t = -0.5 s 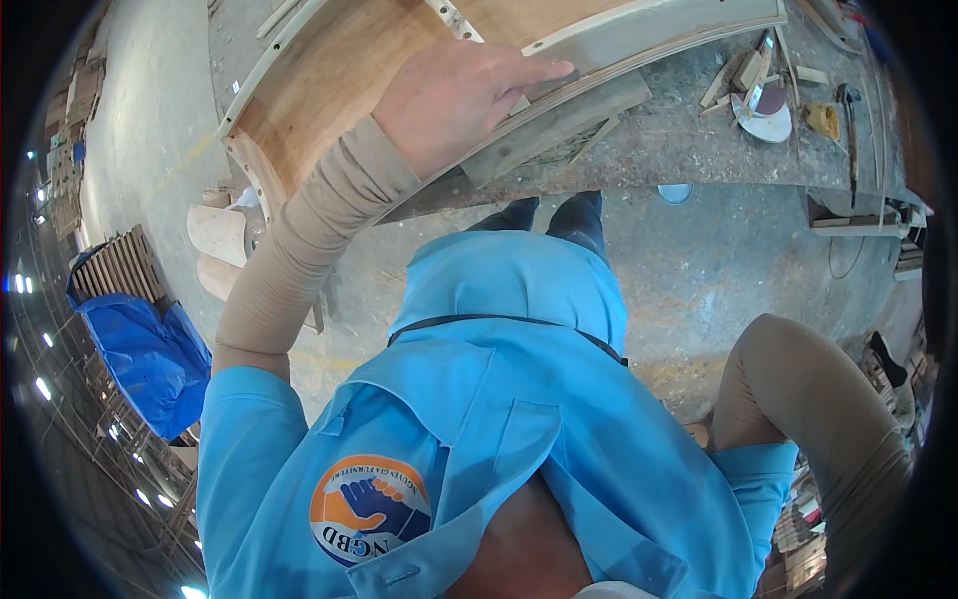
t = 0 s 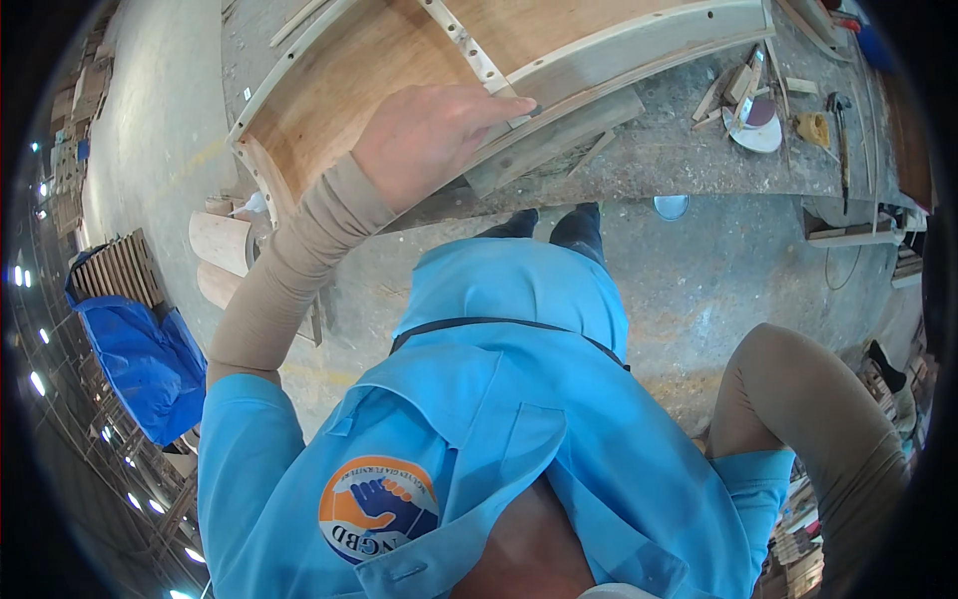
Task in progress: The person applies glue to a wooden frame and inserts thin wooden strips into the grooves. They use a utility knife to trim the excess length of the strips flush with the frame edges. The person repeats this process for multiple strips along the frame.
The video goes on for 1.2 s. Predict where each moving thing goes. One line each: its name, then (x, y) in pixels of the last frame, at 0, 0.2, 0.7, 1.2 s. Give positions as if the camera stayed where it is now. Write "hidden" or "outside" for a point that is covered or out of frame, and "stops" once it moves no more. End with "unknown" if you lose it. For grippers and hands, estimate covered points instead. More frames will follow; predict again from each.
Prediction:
grey utility knife: (512, 121) (514, 122) (372, 139) (94, 263)

